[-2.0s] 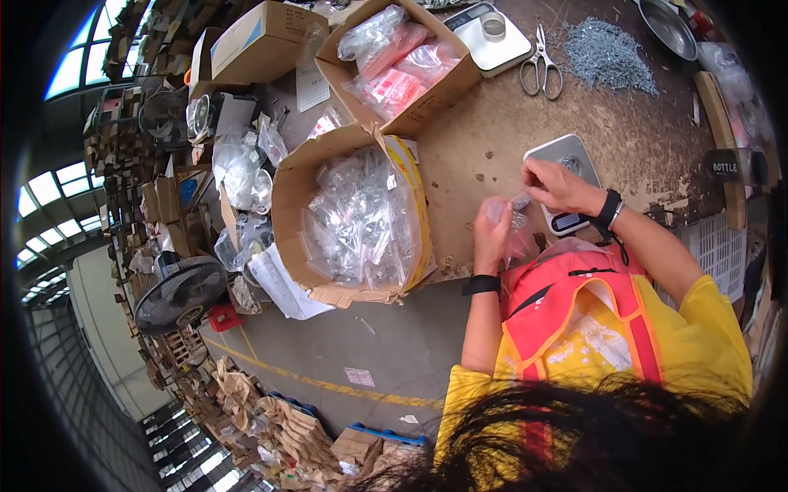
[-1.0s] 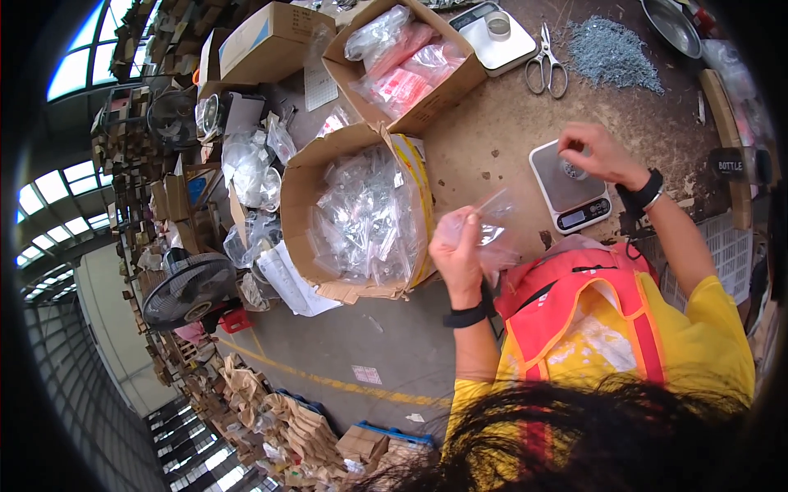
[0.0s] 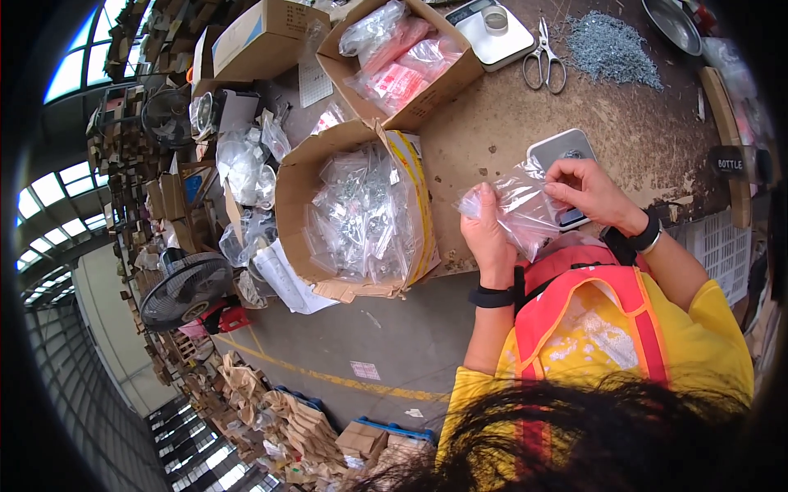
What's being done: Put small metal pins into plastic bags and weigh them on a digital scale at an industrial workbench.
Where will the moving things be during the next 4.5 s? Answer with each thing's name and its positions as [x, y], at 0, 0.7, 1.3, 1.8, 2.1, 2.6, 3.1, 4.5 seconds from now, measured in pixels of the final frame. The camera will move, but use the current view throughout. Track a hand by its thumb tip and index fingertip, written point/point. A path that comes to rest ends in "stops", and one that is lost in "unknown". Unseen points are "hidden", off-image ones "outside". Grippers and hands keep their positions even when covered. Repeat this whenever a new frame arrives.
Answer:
small clear measuring cup: [573, 157] [573, 157] [573, 157] [573, 157] [573, 157] [573, 157] [573, 157] [547, 199]
bundle of empty red-striped plastic bags: [507, 221] [516, 246] [505, 251] [498, 245] [498, 249] [496, 254] [519, 236] [500, 217]
small clear zip bag: [523, 192] [560, 206] [507, 211] [494, 199] [496, 208] [491, 217] [523, 198] [517, 207]
left hand: [483, 186]/[487, 187] [518, 202]/[511, 192] [504, 204]/[499, 213] [489, 201]/[483, 203] [489, 206]/[485, 206] [486, 216]/[482, 213] [518, 201]/[512, 201] [506, 202]/[499, 202]
right hand: [546, 190]/[552, 193] [555, 193]/[546, 177] [592, 86]/[600, 74] [609, 93]/[610, 89] [583, 162]/[581, 157] [612, 89]/[611, 85] [533, 197]/[540, 191] [554, 216]/[545, 182]

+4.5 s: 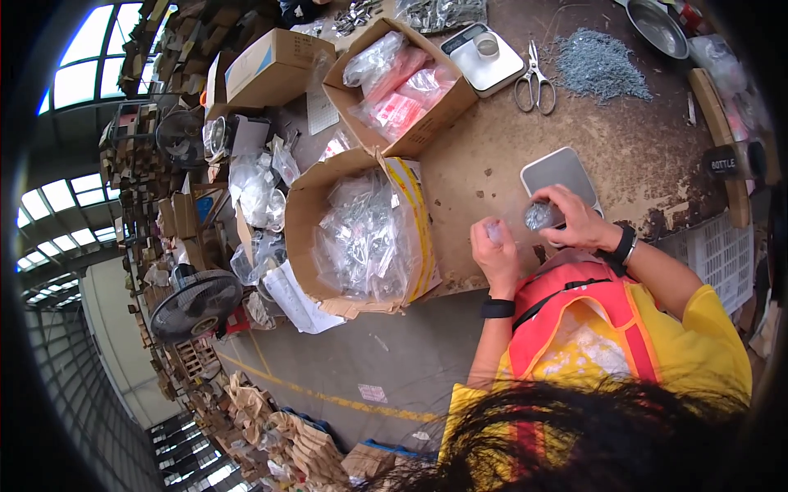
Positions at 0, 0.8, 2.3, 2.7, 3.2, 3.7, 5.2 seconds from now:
small clear measuring cup: [539, 216] [562, 191] [566, 192] [534, 233] [533, 216] [526, 209] [624, 93]
bundle of empty red-striped plastic bags: [496, 236] [490, 244] [493, 251] [501, 237] [512, 240] [518, 248] [505, 264]
left hand: [501, 222]/[495, 222] [495, 227]/[489, 229] [491, 227]/[486, 231] [504, 222]/[499, 224] [516, 228]/[513, 223] [522, 229]/[519, 229] [495, 236]/[497, 239]
right hand: [547, 233]/[537, 201] [566, 193]/[566, 187] [569, 211]/[568, 172] [538, 247]/[529, 212] [535, 231]/[535, 205] [522, 223]/[548, 207] [612, 93]/[626, 90]

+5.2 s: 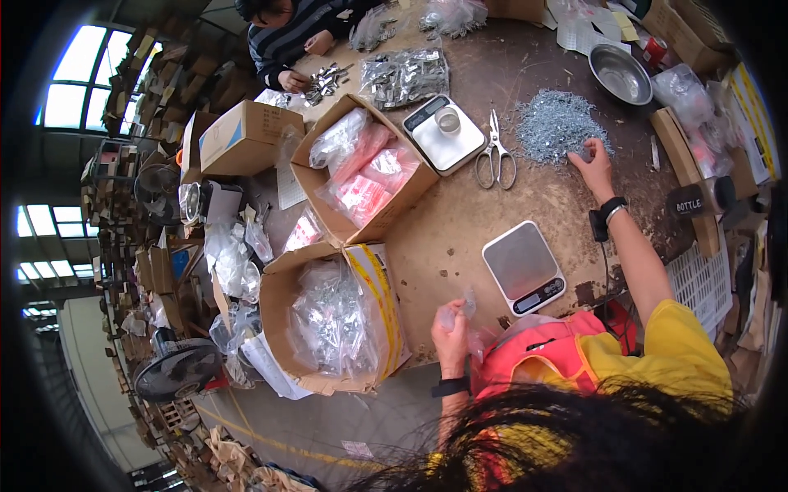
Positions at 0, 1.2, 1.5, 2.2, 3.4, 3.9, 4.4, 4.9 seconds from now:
small clear measuring cup: [584, 153] [543, 232] [527, 257] stops
bundle of empty red-striped plastic bags: [470, 337] [466, 329] [467, 331] [473, 331] [476, 331] [329, 394] [490, 348] [489, 340]
small clear zip bag: [467, 304] [464, 303] [469, 304] [480, 299] [483, 302] hidden hidden hidden
left hand: [459, 312]/[461, 314] [458, 306]/[461, 309] [462, 306]/[464, 310] [469, 304]/[470, 301] [476, 303]/[478, 302] [296, 369]/[297, 370] [482, 317]/[481, 320] [478, 305]/[477, 308]
right hand: [573, 152]/[587, 146] [476, 242]/[471, 240] [475, 278]/[474, 274] [491, 295]/[486, 286] [487, 301]/[484, 288] [554, 229]/[556, 218] [596, 165]/[619, 143] [590, 164]/[591, 163]

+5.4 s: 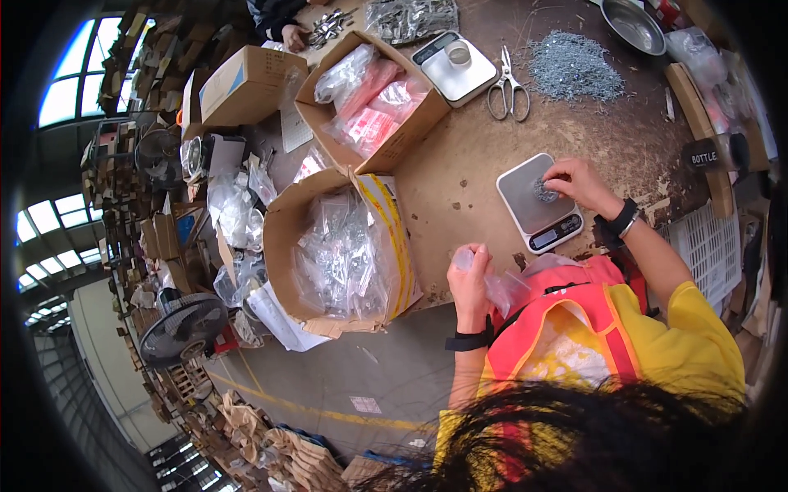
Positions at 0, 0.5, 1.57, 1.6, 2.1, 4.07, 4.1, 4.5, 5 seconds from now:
small clear measuring cup: [547, 191] [547, 191] [547, 191] [547, 191] hidden [502, 224] [500, 224] [580, 145] [604, 90]
bundle of empty red-striped plastic bags: [496, 284] [494, 282] [474, 256] [474, 259] [476, 237] [495, 258] [495, 258] [485, 260] [478, 268]
small clear zip bag: hidden hidden [534, 204] [536, 202] [499, 212] [499, 238] [499, 239] [488, 226] [480, 231]
left hand: [481, 246]/[482, 249] [483, 247]/[483, 248] [449, 224]/[453, 225] [444, 226]/[448, 227] [497, 227]/[493, 225] [497, 241]/[494, 238] [496, 241]/[494, 238] [480, 234]/[477, 223] [470, 241]/[472, 240]
right hand: [549, 184]/[549, 182] [552, 180]/[549, 176] [542, 204]/[543, 201] [547, 195]/[547, 191] [505, 220]/[493, 195] [499, 240]/[514, 215] [498, 240]/[514, 215] [569, 152]/[578, 132] [596, 97]/[607, 79]

